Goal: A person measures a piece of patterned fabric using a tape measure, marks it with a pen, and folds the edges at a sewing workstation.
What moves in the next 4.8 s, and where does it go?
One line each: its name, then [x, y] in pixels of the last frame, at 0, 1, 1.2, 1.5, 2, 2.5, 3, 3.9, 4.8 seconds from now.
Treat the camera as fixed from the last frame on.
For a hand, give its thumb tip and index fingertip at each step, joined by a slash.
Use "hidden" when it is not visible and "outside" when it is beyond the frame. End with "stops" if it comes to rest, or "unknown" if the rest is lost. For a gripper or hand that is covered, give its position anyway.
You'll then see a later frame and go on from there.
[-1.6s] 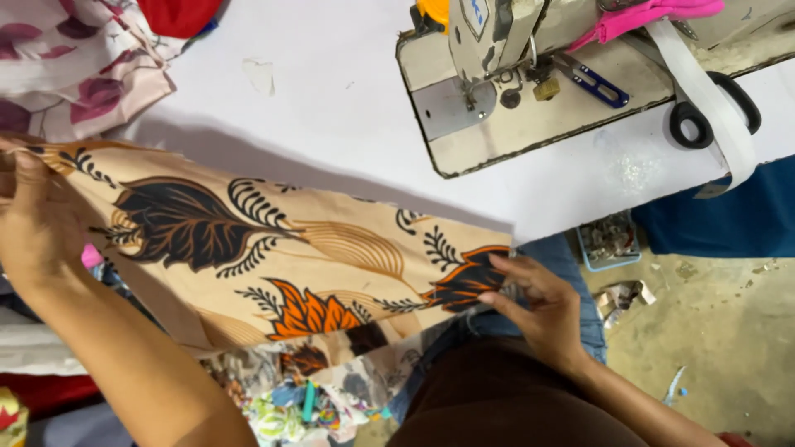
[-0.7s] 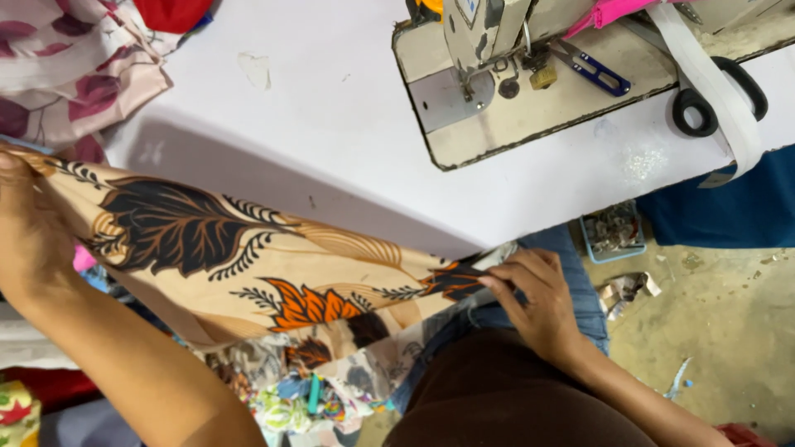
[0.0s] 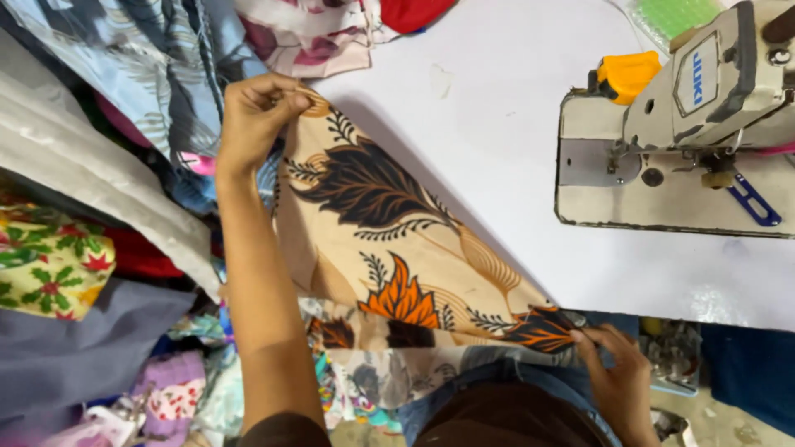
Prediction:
beige leaf-patterned fabric: [373, 255] [386, 252] [393, 253] [394, 253] [388, 255] [389, 255] [390, 255] [440, 250] [490, 263]
left hand: [309, 98]/[306, 89] [370, 118]/[353, 96] [372, 109]/[364, 116] [372, 114]/[372, 117] [387, 144]/[376, 113] [395, 147]/[379, 117] [410, 149]/[394, 112] [563, 200]/[572, 151] [595, 250]/[613, 194]
right hand: [577, 336]/[575, 340] [568, 345]/[568, 365] [571, 347]/[569, 366] [571, 354]/[571, 371] [569, 357]/[570, 355] [453, 230]/[464, 207] [468, 230]/[454, 208] [575, 326]/[583, 295] outside

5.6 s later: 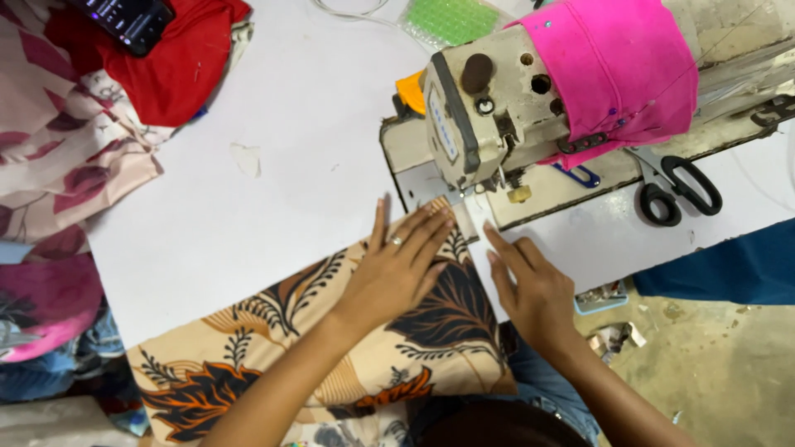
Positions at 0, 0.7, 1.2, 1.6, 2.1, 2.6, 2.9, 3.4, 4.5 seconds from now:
beige leaf-patterned fabric: [360, 348] [363, 340] [362, 338] [367, 333] [371, 323] [368, 325] [367, 325] [365, 325] [384, 340]
white zipper strip: [487, 263] [460, 220] [458, 219] [462, 213] hidden hidden hidden hidden [518, 273]
left hand: [446, 265]/[454, 223] [454, 269]/[452, 221] [454, 268]/[451, 218] [460, 264]/[458, 213] [464, 252]/[458, 214] [462, 249]/[456, 207] [461, 250]/[457, 207] stops
right hand: [490, 257]/[482, 228] [462, 241]/[458, 224] [466, 246]/[459, 229] [467, 243]/[462, 227] [474, 235]/[472, 226] [476, 236]/[474, 228] [477, 237]/[473, 226] [481, 237]/[474, 223] [525, 333]/[531, 300]

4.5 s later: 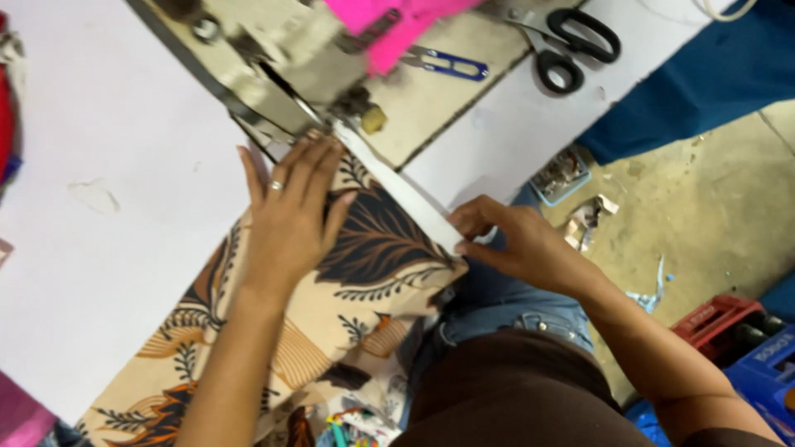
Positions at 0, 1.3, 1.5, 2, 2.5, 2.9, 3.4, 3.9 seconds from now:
beige leaf-patterned fabric: [311, 317] [400, 353] [395, 351] [361, 352] [310, 343] [290, 326] [285, 313] [286, 306]
white zipper strip: [407, 196] [474, 257] [479, 259] [447, 229] [428, 221] [417, 220] [404, 210] [372, 167]
left hand: [355, 193]/[340, 146] [378, 206]/[369, 159] [376, 207]/[367, 160] [374, 209]/[362, 158] [363, 205]/[342, 155] [358, 202]/[333, 150] [351, 193]/[325, 141] [353, 189]/[329, 138]
right hand: [457, 251]/[451, 216] [570, 384]/[564, 374] [570, 382]/[567, 372] [551, 359]/[569, 345] [406, 183]/[396, 176] [362, 162]/[354, 144] [364, 163]/[356, 152] [368, 165]/[370, 161]

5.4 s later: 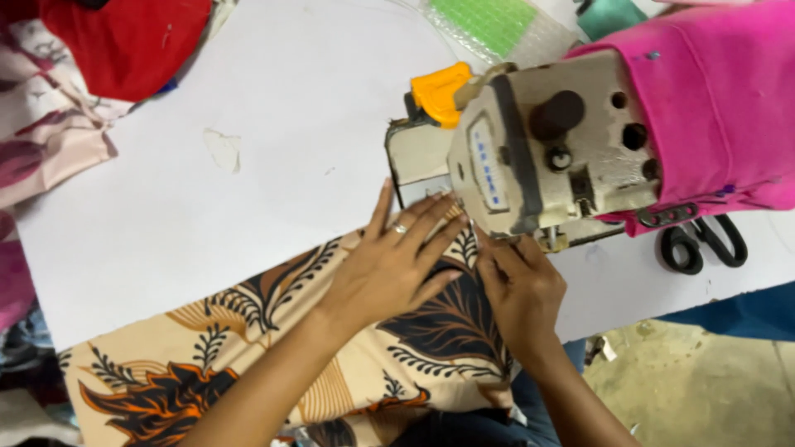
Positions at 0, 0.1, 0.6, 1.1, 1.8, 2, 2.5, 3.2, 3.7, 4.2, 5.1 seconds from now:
beige leaf-patterned fabric: [342, 351] [343, 352] [321, 354] [319, 351] [322, 354] [323, 352] [325, 352] [326, 351] stops
white zipper strip: [473, 233] [474, 231] [473, 222] [473, 219] [477, 223] [478, 221] [479, 220] [479, 219] [495, 288] [501, 299] [511, 300]
right hand: [482, 248]/[485, 254] [480, 245]/[480, 248] [481, 244]/[477, 223] [482, 240]/[476, 222] [486, 239]/[479, 222] [486, 241]/[480, 222] [486, 239]/[481, 221] [487, 239]/[482, 219] [491, 243]/[491, 221] [490, 244]/[487, 221] [492, 225]/[520, 245]

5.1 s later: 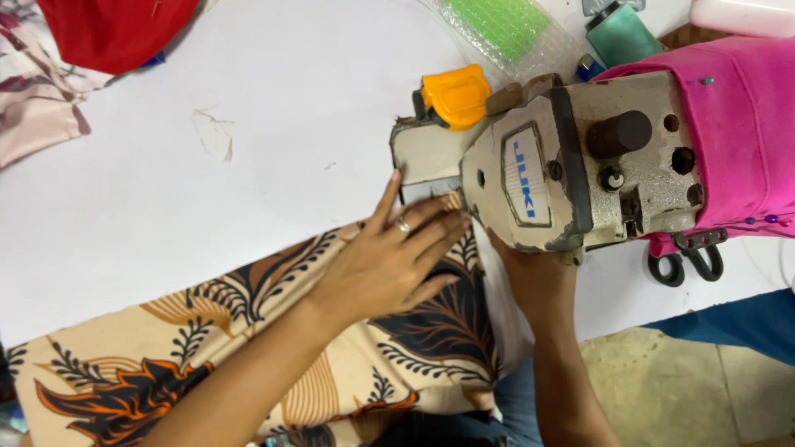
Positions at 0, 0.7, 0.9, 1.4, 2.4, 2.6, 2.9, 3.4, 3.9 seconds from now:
white zipper strip: [502, 308] [498, 310] [499, 309] [500, 311] [502, 309] [501, 310] [498, 310] [493, 318] [485, 320]
right hand: [487, 232]/[513, 253] [482, 230]/[503, 205] [483, 231]/[502, 213] [486, 229]/[508, 193] [475, 237]/[518, 283] [480, 232]/[514, 278] [476, 228]/[495, 252] [478, 235]/[501, 214] [467, 244]/[487, 293]

